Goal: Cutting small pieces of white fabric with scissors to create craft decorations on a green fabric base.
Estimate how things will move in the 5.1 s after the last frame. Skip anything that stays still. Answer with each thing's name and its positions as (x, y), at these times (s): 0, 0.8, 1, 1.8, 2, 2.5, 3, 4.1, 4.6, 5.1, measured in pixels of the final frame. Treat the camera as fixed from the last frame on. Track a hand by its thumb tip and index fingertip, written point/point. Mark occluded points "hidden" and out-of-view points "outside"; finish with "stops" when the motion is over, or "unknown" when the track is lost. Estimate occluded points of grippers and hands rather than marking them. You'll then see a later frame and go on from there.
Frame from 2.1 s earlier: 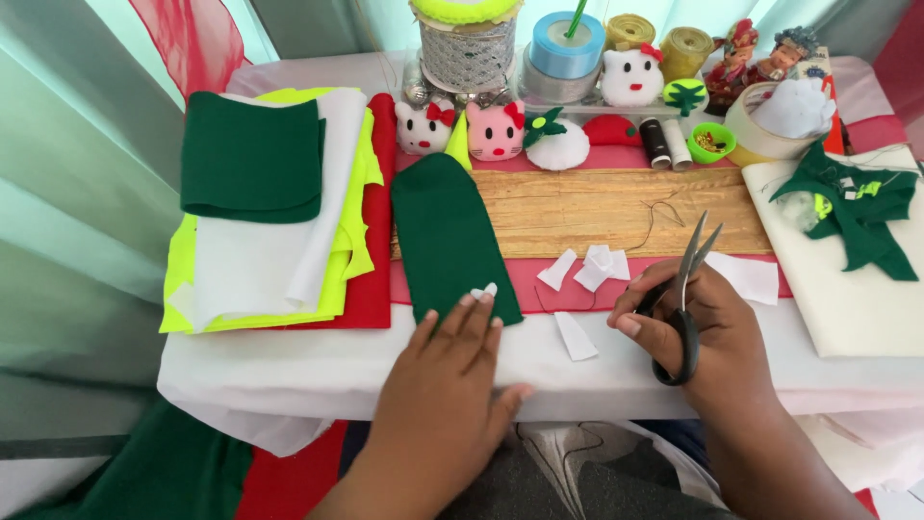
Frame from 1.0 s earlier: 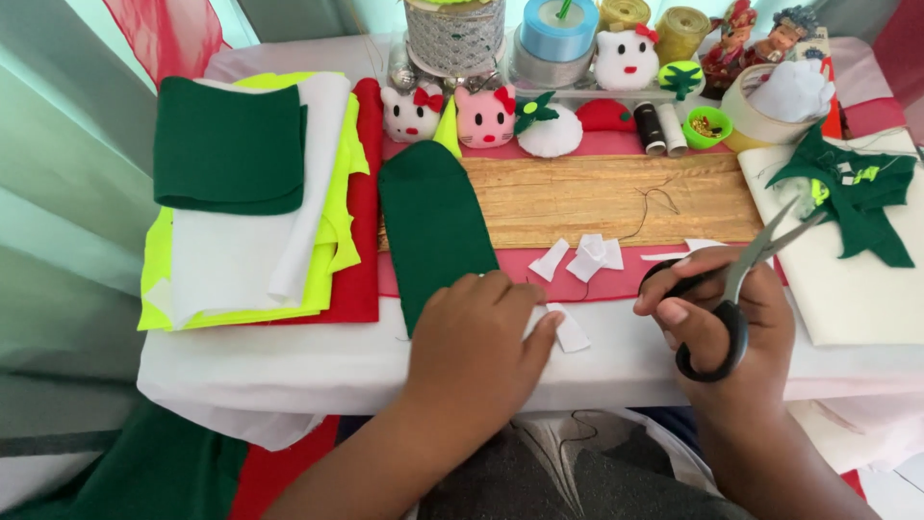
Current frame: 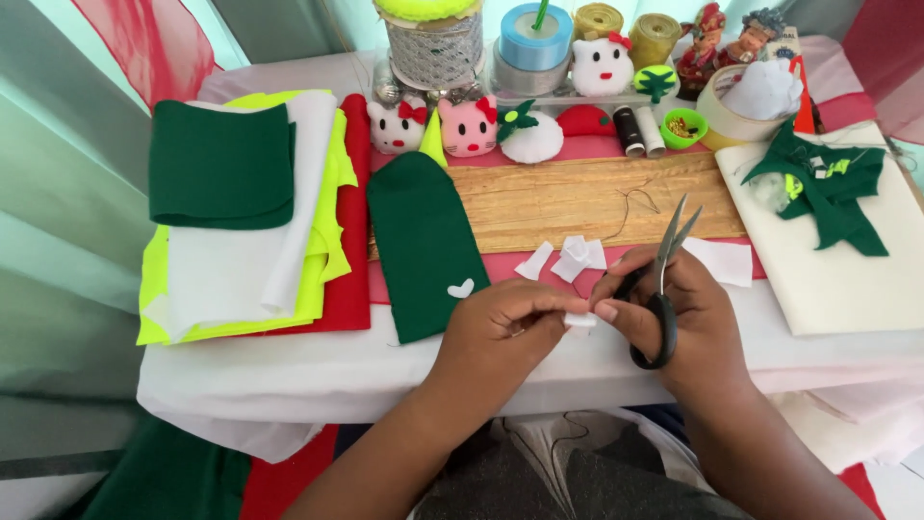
black-handled scissors: (658, 289) (650, 299) (653, 296) (640, 295) (641, 298) (630, 308) (630, 304) (589, 319) (633, 302) (599, 305)
tapered white felt piece: (580, 318) (579, 316) (580, 321) (577, 322) (578, 323) (574, 309) (574, 316) (420, 249) (571, 289) (550, 283)
left hand: (560, 317)/(587, 306) (587, 332)/(581, 288) (575, 318)/(579, 287) (571, 307)/(581, 282) (571, 307)/(583, 285) (573, 315)/(582, 279) (569, 316)/(582, 278) (407, 249)/(422, 226) (567, 296)/(574, 269) (538, 286)/(546, 273)
right hand: (599, 308)/(617, 276) (595, 309)/(613, 284) (594, 309)/(614, 285) (583, 315)/(598, 282) (587, 313)/(606, 284) (582, 321)/(601, 294) (580, 318)/(598, 291) (560, 347)/(566, 317) (580, 317)/(596, 281) (561, 326)/(569, 296)

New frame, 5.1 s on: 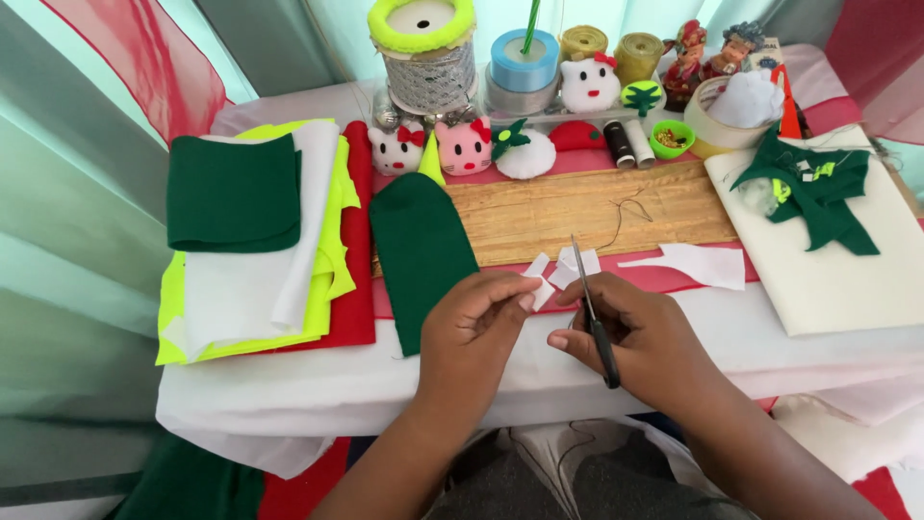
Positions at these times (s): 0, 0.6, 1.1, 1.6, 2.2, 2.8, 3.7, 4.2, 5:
black-handled scissors: (591, 313) (629, 308) (631, 310) (631, 312) (632, 312) (589, 323) (591, 327) (585, 320) (574, 323)
tapered white felt piece: (540, 293) (567, 317) (572, 316) (573, 320) (564, 324) (556, 272) (558, 277) (549, 273) (537, 268)
left hand: (530, 297)/(536, 284) (561, 323)/(555, 283) (573, 336)/(563, 281) (560, 334)/(565, 278) (565, 335)/(569, 282) (569, 284)/(549, 256) (567, 294)/(530, 239) (556, 291)/(517, 235) (525, 276)/(473, 209)
right hand: (555, 334)/(562, 306) (583, 320)/(596, 295) (586, 316)/(602, 295) (582, 320)/(600, 296) (579, 322)/(598, 296) (548, 357)/(569, 326) (549, 355)/(570, 327) (549, 351)/(565, 325) (546, 358)/(564, 333)

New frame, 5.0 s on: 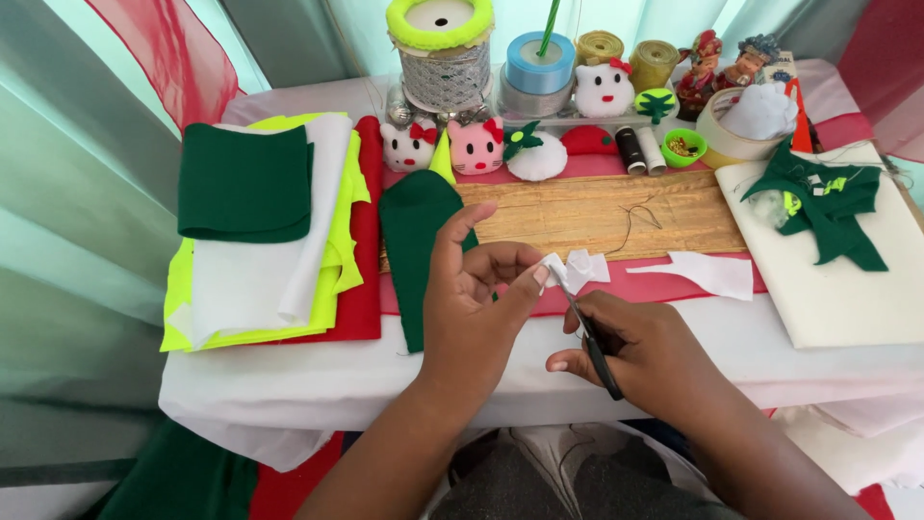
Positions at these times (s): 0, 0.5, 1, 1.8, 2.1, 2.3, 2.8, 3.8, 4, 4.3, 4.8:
black-handled scissors: (585, 325) (586, 320) (580, 328) (591, 343) (589, 342) (583, 338) stops
tapered white felt piece: (553, 269) (554, 265) (549, 265) (532, 257) (537, 259) (536, 259) (552, 276) (560, 286) stops
left hand: (540, 276)/(491, 207) (556, 287)/(517, 228) (545, 286)/(505, 218) (533, 273)/(499, 222) (541, 280)/(506, 225) (539, 279)/(505, 225) (557, 295)/(526, 231) (564, 304)/(535, 238) (560, 297)/(534, 238) stops
right hand: (555, 359)/(574, 335) (556, 352)/(572, 328) (544, 367)/(565, 339) (562, 388)/(574, 352) (560, 386)/(573, 351) (549, 378)/(571, 344) (547, 373)/(571, 340) (558, 374)/(576, 341) (556, 375)/(577, 340) (571, 384)/(571, 348) (564, 381)/(571, 344)

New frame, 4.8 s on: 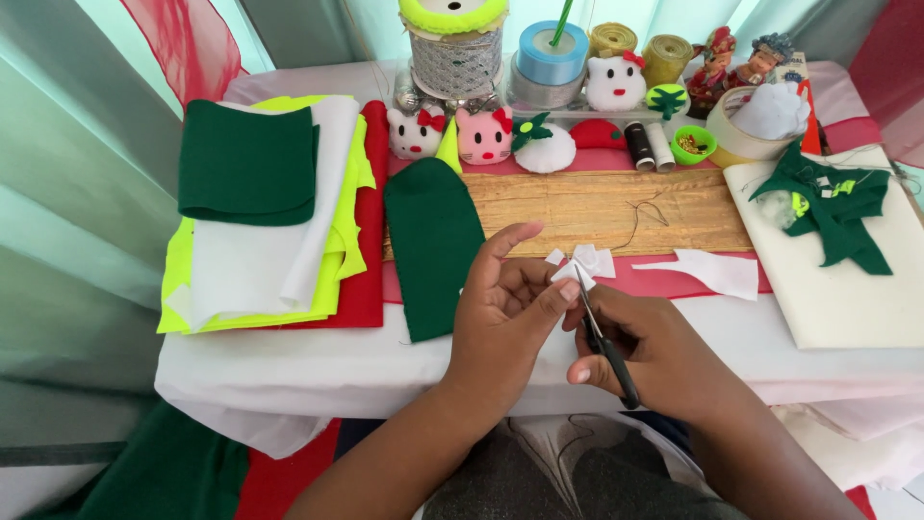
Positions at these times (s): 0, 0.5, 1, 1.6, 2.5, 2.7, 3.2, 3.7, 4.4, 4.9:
black-handled scissors: (595, 328) (593, 325) (590, 322) (588, 330) (587, 327) (585, 326) (592, 321) (662, 305) (676, 305) (673, 293)
tapered white felt piece: (570, 277) (565, 273) (559, 270) (564, 283) (557, 283) (555, 282) (550, 283) (570, 291) (597, 309) (587, 292)
left hand: (572, 285)/(541, 230) (568, 286)/(535, 227) (551, 282)/(517, 222) (558, 291)/(521, 226) (546, 291)/(506, 215) (542, 292)/(503, 214) (543, 291)/(513, 223) (563, 296)/(572, 271) (595, 314)/(591, 296) (576, 300)/(576, 270)
right hand: (573, 374)/(578, 337) (558, 365)/(581, 335) (560, 356)/(571, 330) (550, 368)/(580, 351) (559, 367)/(572, 341) (556, 364)/(569, 337) (560, 354)/(570, 327) (602, 310)/(625, 279) (613, 312)/(638, 295) (610, 301)/(636, 275)

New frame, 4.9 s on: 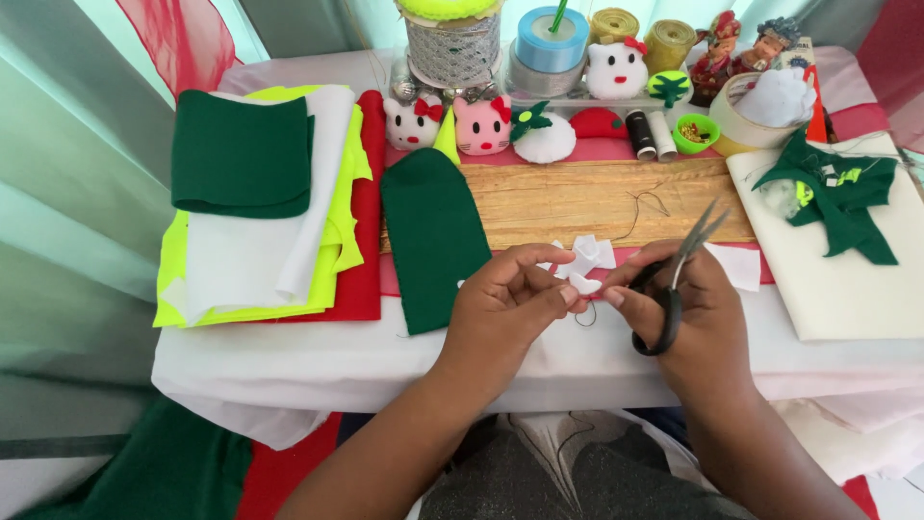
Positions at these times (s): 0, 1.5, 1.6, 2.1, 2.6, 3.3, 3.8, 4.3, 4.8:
black-handled scissors: (673, 285) (646, 261) (635, 258) (696, 258) (697, 259) (692, 264) (667, 300) (658, 309) (660, 312)
tapered white felt piece: (585, 285) (609, 268) stops
small white felt scrap: hidden (579, 266) (579, 266) (579, 266) (579, 266) (584, 260) (615, 289) (615, 296) (601, 301)
left hand: (574, 292)/(574, 262) (569, 304)/(578, 250) (565, 307)/(582, 245) (603, 320)/(588, 276) (576, 296)/(573, 255) (591, 313)/(587, 275) (590, 314)/(613, 289) (600, 311)/(600, 259) (586, 300)/(580, 302)
right hand: (609, 293)/(635, 267) (622, 278)/(626, 249) (613, 283)/(616, 253) (637, 264)/(668, 246) (641, 267)/(668, 249) (637, 269)/(663, 250) (617, 295)/(634, 266) (615, 311)/(632, 287) (611, 319)/(619, 285)

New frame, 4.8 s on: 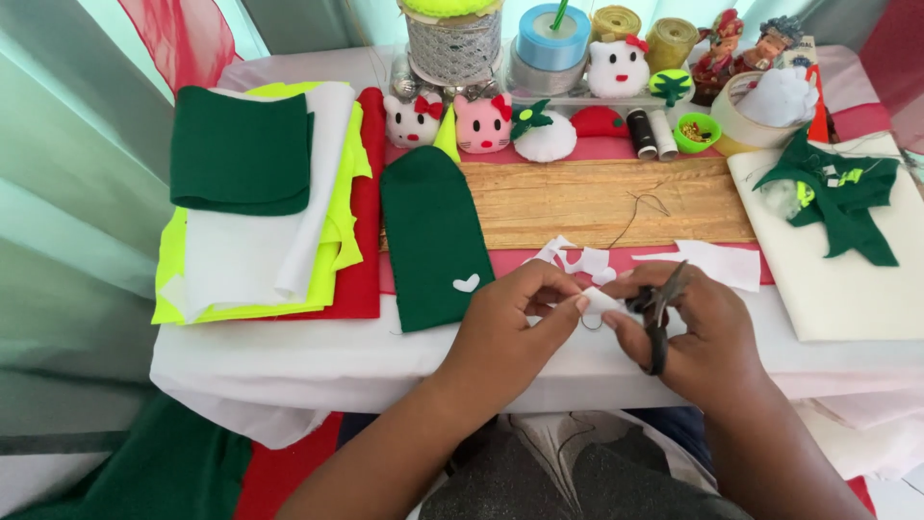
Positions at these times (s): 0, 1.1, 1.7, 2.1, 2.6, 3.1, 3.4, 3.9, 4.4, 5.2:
black-handled scissors: (658, 313) (672, 299) (667, 289) (663, 295) (602, 322) (601, 328) (599, 326) (597, 324) (619, 325) (607, 331)
small white felt scrap: (599, 302) (604, 296) (593, 299) (589, 299) (555, 267) (578, 272) (576, 271) (573, 272) (569, 275) (578, 283)
left hand: (583, 301)/(578, 303) (588, 308)/(587, 285) (588, 314)/(591, 266) (599, 306)/(596, 274) (552, 279)/(521, 253) (576, 286)/(541, 238) (575, 284)/(542, 240) (573, 286)/(541, 242) (568, 285)/(537, 239) (578, 293)/(543, 227)
right hand: (610, 320)/(618, 286) (610, 303)/(635, 287) (606, 297)/(635, 277) (605, 301)/(635, 286) (552, 358)/(585, 329) (560, 367)/(586, 333) (559, 367)/(587, 330) (555, 363)/(584, 327) (577, 360)/(599, 325) (566, 370)/(595, 337)

